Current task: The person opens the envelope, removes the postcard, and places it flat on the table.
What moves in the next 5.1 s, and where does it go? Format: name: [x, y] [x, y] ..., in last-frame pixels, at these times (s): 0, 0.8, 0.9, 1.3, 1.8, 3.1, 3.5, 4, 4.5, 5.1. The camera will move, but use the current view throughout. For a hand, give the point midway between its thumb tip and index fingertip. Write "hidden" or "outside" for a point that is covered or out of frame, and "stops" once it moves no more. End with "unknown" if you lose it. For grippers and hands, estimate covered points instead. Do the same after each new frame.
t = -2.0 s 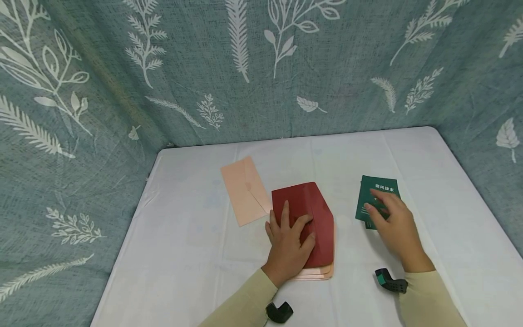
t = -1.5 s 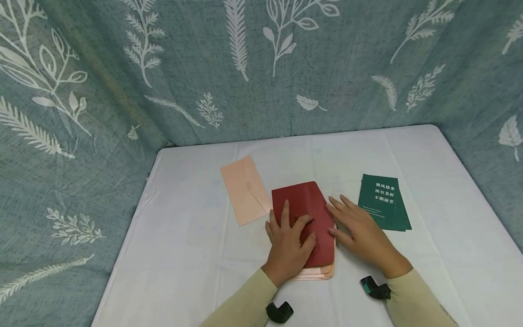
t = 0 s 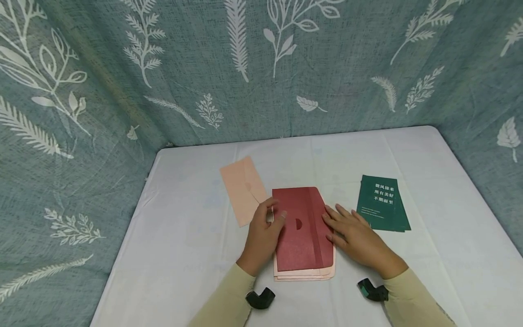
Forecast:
pale pink envelope: [245, 190] [245, 190] [245, 190] [245, 190] [252, 190] [270, 180] [270, 178] [255, 180] [236, 173] [277, 192]
left hand: [271, 204] [227, 191] [223, 190] [213, 187] [219, 189] [256, 192] [255, 194] [238, 192] [223, 189] [252, 202]

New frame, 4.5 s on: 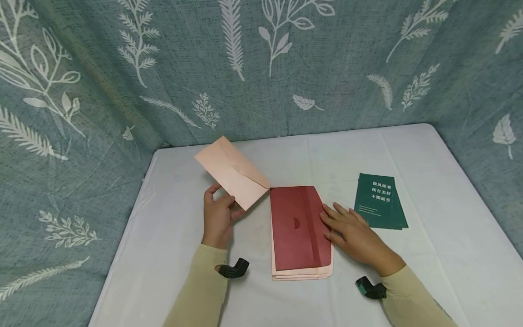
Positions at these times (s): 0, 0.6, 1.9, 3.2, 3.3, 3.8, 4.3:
pale pink envelope: [233, 173] [274, 192] [296, 218] stops
left hand: [220, 189] [249, 202] [268, 227] [281, 229] [281, 229] unknown
right hand: [310, 222] [310, 222] [310, 222] [309, 221] [309, 222] [298, 224] [294, 230]

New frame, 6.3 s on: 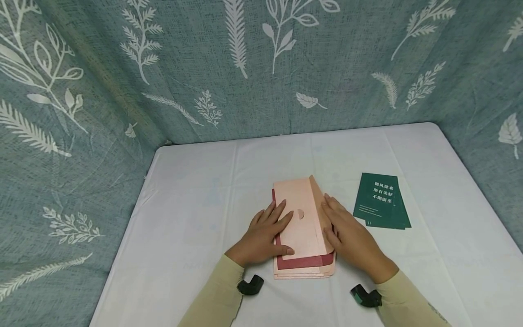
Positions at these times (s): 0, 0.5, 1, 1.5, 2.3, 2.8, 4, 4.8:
right hand: [311, 213] [314, 217] [313, 219] [313, 219] [313, 220] [313, 221] [305, 222] [303, 227]

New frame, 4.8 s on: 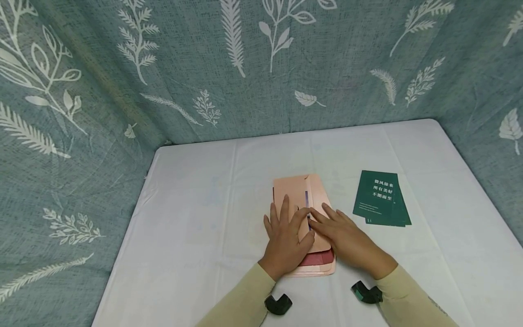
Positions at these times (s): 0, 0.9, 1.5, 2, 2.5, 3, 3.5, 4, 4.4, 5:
blue postcard with white text: [307, 203] [311, 207] [313, 208] [315, 206] [317, 204] [319, 202] stops
right hand: [303, 226] [305, 223] [309, 219] [312, 218] [316, 216] [320, 213] [322, 211] [329, 201] [331, 199] [325, 207]

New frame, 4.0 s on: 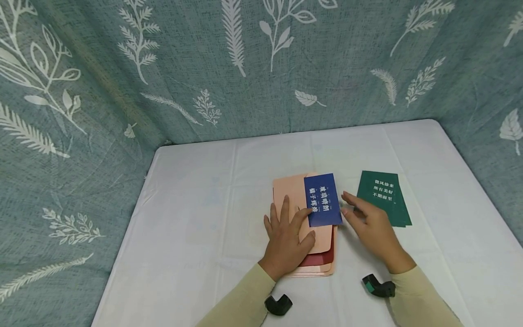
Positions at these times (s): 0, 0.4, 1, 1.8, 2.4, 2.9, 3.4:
blue postcard with white text: [322, 200] [322, 200] [321, 200] [327, 198] [338, 190] [360, 182] [374, 187]
right hand: [329, 200] [332, 199] [325, 207] [334, 203] [345, 198] [364, 191] [377, 193]

